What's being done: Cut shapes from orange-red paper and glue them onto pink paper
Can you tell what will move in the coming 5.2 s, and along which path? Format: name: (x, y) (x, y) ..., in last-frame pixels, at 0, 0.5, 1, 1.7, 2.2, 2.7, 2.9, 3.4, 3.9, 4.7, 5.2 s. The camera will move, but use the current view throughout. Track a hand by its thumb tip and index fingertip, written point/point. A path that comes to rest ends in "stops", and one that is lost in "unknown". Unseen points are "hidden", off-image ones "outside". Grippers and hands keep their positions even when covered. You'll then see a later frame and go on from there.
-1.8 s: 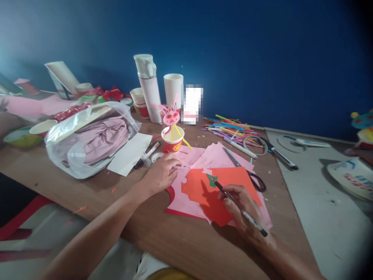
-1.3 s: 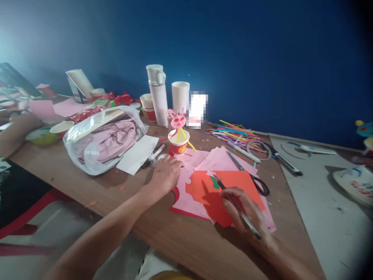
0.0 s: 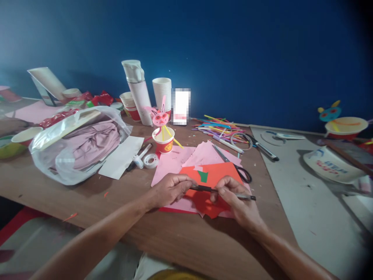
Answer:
black pen: (225, 193) (226, 197) (215, 151) (183, 136) stops
large orange-red paper sheet: (210, 183) (210, 183) (210, 183) (210, 183) (210, 183) (209, 193) (216, 192) (201, 142) (207, 153) (210, 174) (207, 167)
black-handled scissors: (234, 166) (234, 166) (234, 166) (234, 166) (234, 166) (234, 166) (234, 166) (233, 165) (241, 166) (247, 173) (244, 162)
left hand: (192, 182)/(195, 189) (197, 186)/(196, 198) (172, 173)/(176, 171) (165, 191)/(169, 190) (169, 185)/(171, 181) (188, 181)/(182, 188) (190, 187)/(184, 191) (175, 156)/(166, 167) (184, 160)/(183, 161) (185, 170)/(182, 172) (185, 165)/(183, 168)
right hand: (219, 187)/(219, 191) (216, 189)/(219, 199) (213, 151)/(207, 149) (203, 184)/(201, 169) (210, 190)/(210, 172) (213, 188)/(212, 172) (230, 169)/(229, 164) (233, 169)/(233, 166) (238, 169)/(238, 170) (242, 181)/(232, 175) (237, 166)/(230, 162)

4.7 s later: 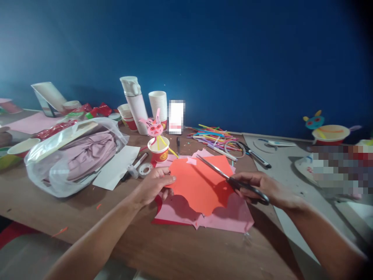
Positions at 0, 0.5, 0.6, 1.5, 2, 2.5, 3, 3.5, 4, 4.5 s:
large orange-red paper sheet: (202, 183) (198, 177) (198, 170) (217, 113) (202, 123) (200, 103) (213, 119) (216, 114) (231, 111) (245, 119)
black-handled scissors: (233, 182) (233, 171) (236, 162) hidden hidden (267, 101) hidden hidden (265, 113) (255, 122)
left hand: (178, 179)/(176, 182) (179, 175)/(177, 177) (178, 171)/(176, 175) (210, 135)/(211, 138) (203, 130)/(198, 134) (195, 121)/(198, 121) (207, 130)/(209, 131) (206, 131)/(209, 134) (203, 136)/(204, 139) (195, 142)/(189, 130)
right hand: (234, 189)/(225, 184) (228, 175)/(223, 170) (233, 171)/(225, 164) (236, 134)/(241, 130) (236, 158)/(230, 142) (236, 166)/(225, 159) (238, 165)/(226, 158) (235, 164)/(224, 159) (240, 169)/(227, 161) (237, 173)/(228, 167)

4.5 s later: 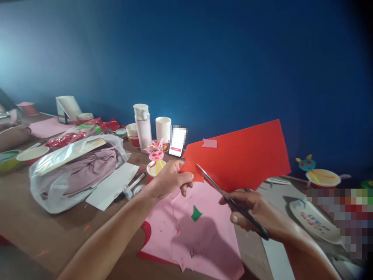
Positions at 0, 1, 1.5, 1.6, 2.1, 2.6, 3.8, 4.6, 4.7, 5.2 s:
large orange-red paper sheet: (240, 157) (233, 169) (211, 176) (208, 178) (205, 185) stops
black-handled scissors: (231, 202) (231, 205) (224, 201) (224, 201) (220, 199) (210, 197) (186, 213) (185, 218) stops
small orange-red paper piece: hidden hidden hidden hidden (189, 191) (178, 191) (174, 197) stops
left hand: (192, 177)/(188, 161) (193, 185)/(187, 189) (194, 189)/(191, 191) (195, 190)/(191, 191) (197, 192)/(192, 192) (182, 193)/(180, 197) (181, 201)/(179, 202) (179, 205)/(180, 204) stops
right hand: (227, 217)/(220, 207) (227, 219)/(220, 208) (222, 216)/(217, 208) (222, 215)/(215, 206) (217, 210)/(218, 209) (211, 209)/(203, 203) (181, 230)/(178, 215) (180, 231)/(178, 222) (179, 230)/(178, 222) (180, 231)/(179, 226)

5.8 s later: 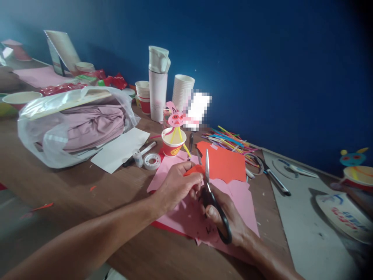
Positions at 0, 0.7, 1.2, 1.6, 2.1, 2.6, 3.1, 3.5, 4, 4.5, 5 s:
black-handled scissors: (210, 194) (210, 194) (211, 195) (211, 195) (211, 195) (211, 194) (213, 195) (216, 192) (220, 194) (212, 196) (212, 198)
left hand: (202, 179)/(201, 181) (200, 179)/(200, 181) (200, 180)/(202, 182) (200, 180)/(199, 183) (200, 179)/(199, 181) (198, 179)/(199, 181) (195, 181)/(198, 181) (202, 171)/(201, 175) (209, 173)/(206, 179) (205, 174)/(204, 181) (203, 177)/(202, 180)
right hand: (207, 207)/(202, 202) (206, 207)/(205, 205) (209, 207)/(203, 202) (207, 208)/(203, 203) (206, 209)/(204, 203) (207, 208)/(207, 206) (210, 210)/(209, 204) (211, 204)/(209, 198) (214, 204)/(206, 197) (207, 210)/(200, 201) (208, 211)/(202, 204)

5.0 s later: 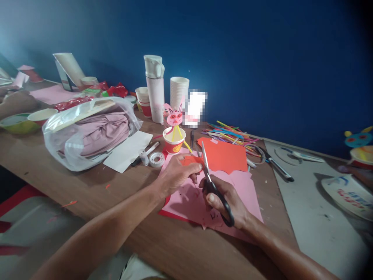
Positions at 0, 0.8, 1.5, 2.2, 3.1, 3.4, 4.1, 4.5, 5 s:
small orange-red paper piece: (193, 162) (191, 160) (194, 159) (192, 158) (190, 160) (190, 160) (202, 151) (198, 154) (196, 155)
left hand: (201, 167)/(201, 171) (201, 167)/(200, 167) (203, 166)/(201, 172) (202, 168)/(200, 171) (196, 172)/(197, 175) (196, 172)/(195, 175) (207, 166)/(201, 168) (203, 165)/(201, 167) (200, 168)/(201, 170)
right hand: (207, 195)/(204, 192) (206, 196)/(205, 191) (207, 194)/(203, 189) (207, 197)/(204, 192) (203, 198)/(202, 193) (203, 198)/(205, 195) (209, 187)/(207, 185) (205, 193)/(202, 189) (204, 196)/(202, 193)

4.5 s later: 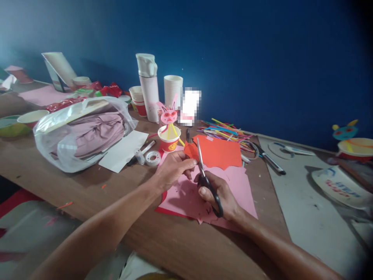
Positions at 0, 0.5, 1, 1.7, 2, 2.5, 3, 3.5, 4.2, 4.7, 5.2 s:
small orange-red paper piece: (192, 151) (190, 152) (189, 152) (195, 150) (194, 149) (193, 154) (193, 154) (195, 154) (198, 153) (198, 156) (197, 156)

